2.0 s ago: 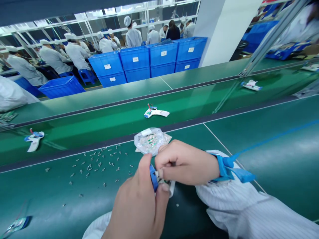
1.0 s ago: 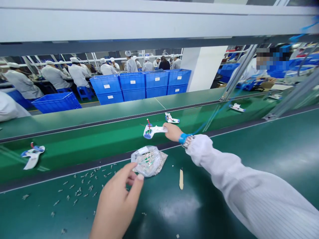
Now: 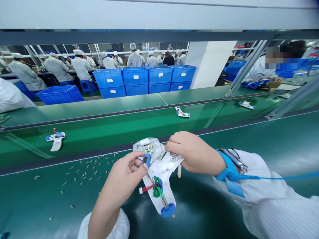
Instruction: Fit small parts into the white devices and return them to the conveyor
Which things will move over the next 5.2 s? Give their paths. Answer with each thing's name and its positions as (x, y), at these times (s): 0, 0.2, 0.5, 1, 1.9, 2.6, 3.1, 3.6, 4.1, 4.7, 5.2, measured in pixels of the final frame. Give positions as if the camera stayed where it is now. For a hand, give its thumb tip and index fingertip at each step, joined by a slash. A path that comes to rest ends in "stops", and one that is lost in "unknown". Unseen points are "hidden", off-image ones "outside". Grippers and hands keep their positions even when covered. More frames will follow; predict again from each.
white and blue device shell: (159, 181) (159, 179) (162, 184) (162, 178) (159, 160) (156, 150) (152, 147) (174, 170) (173, 173) (173, 173) (181, 181)
left hand: (149, 163)/(147, 156) (145, 159)/(143, 150) (143, 160)/(145, 145) (143, 158)/(141, 144) (143, 154)/(136, 144) (148, 154)/(138, 146) (147, 154)/(140, 144) (157, 164)/(156, 152) (158, 167)/(157, 154) (160, 171)/(165, 158) (163, 177)/(172, 161)
right hand: (178, 151)/(172, 154) (178, 153)/(170, 153) (171, 162)/(166, 161) (165, 174)/(150, 161) (154, 140)/(151, 140) (148, 147)/(152, 158) (158, 142)/(157, 155) (167, 165)/(177, 177) (165, 168)/(184, 175) (168, 172)/(187, 174) (170, 179)/(188, 178)

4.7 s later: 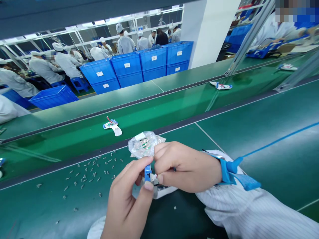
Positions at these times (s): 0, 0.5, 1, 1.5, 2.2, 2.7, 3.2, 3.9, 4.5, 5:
white and blue device shell: (159, 185) (171, 190) (176, 190) (174, 186) (160, 182) (153, 175) (162, 142) (186, 106) stops
white and blue device shell: (113, 127) (113, 127) (113, 127) (113, 127) (113, 127) (113, 127) (113, 127) (150, 112) (165, 229) (169, 234)
left hand: (149, 175)/(154, 160) (154, 182)/(161, 164) (157, 186)/(166, 164) (152, 178)/(159, 157) (156, 178)/(151, 156) (151, 185)/(149, 166) (154, 178)/(135, 149) (146, 180)/(147, 162) (124, 208)/(142, 168) (142, 201)/(156, 178)
right hand: (158, 176)/(180, 177) (161, 184)/(182, 180) (166, 191)/(180, 190) (158, 182)/(177, 184) (157, 175)/(174, 184) (160, 178)/(178, 179) (169, 125)/(169, 132) (155, 116)/(157, 114) (183, 181)/(156, 176) (185, 183)/(162, 185)

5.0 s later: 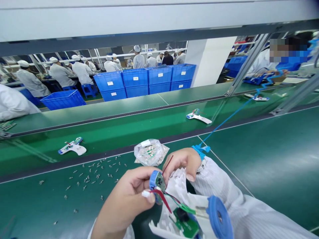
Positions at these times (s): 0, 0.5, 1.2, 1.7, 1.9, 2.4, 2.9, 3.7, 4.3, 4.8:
white and blue device shell: (184, 209) (164, 177) (167, 177) (153, 169) (154, 169) (156, 161) (157, 166) (168, 186) (174, 190) (173, 193)
left hand: (158, 189)/(166, 175) (148, 164)/(148, 158) (155, 168)/(152, 165) (142, 155)/(140, 154) (146, 156)/(144, 154) (153, 161)/(154, 159) (149, 157)/(149, 153) (152, 164)/(153, 158) (159, 168)/(161, 164) (160, 169)/(161, 163)
right hand: (192, 184)/(168, 187) (167, 146)/(164, 146) (156, 167)/(163, 173) (158, 153)/(151, 151) (152, 160)/(152, 168) (159, 147)/(153, 152) (162, 149)/(162, 162) (162, 165)/(174, 181) (168, 174)/(182, 189) (170, 173)/(183, 187)

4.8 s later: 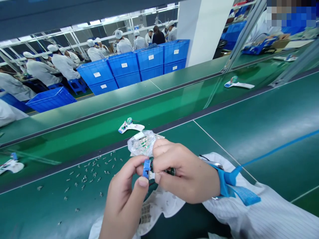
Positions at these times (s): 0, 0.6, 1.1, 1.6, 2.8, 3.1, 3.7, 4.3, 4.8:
white and blue device shell: hidden hidden hidden hidden (145, 169) (157, 147) (187, 93) stops
white and blue device shell: (131, 126) (131, 126) (131, 126) (131, 126) (131, 126) (131, 126) (169, 111) (156, 204) (129, 198)
left hand: (146, 169)/(150, 160) (156, 181)/(151, 154) (152, 177)/(147, 157) (149, 172)/(144, 155) (145, 166)/(137, 153) (149, 168)/(136, 147) unknown
right hand: (158, 172)/(172, 185) (158, 172)/(177, 177) (157, 170)/(174, 177) (154, 166)/(165, 178) (150, 166)/(159, 175) (164, 127)/(166, 133) (171, 113)/(173, 110) (159, 162)/(154, 165) (154, 142)/(148, 140)

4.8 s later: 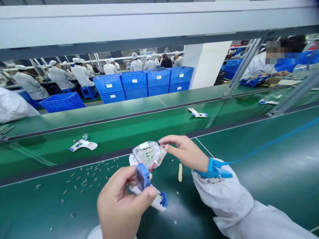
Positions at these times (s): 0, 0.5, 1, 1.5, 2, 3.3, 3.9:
white and blue device shell: (149, 187) (153, 178) (149, 177) (148, 164) (140, 163) (168, 181) (166, 182)
left hand: (153, 178)/(143, 171) (152, 175)/(145, 174) (147, 177)/(133, 174) (154, 169)/(145, 166) (143, 164)/(135, 160) (154, 174)/(153, 162) (158, 180)/(156, 162)
right hand: (161, 151)/(155, 149) (149, 172)/(156, 180) (145, 159)/(141, 166) (146, 159)/(154, 170) (155, 155)/(149, 162) (165, 173)/(181, 185) (165, 173)/(181, 185)

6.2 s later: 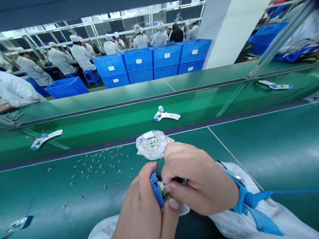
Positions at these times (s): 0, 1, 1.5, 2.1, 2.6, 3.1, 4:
white and blue device shell: hidden (171, 144) (228, 87) stops
white and blue device shell: (166, 116) (166, 116) (182, 108) (176, 148) hidden hidden (170, 184)
right hand: (171, 174)/(174, 191) (175, 125)/(175, 128) (185, 109)/(188, 107) (177, 155)/(173, 142) (210, 213)/(172, 191) (168, 212)/(163, 194) (155, 168)/(163, 175)

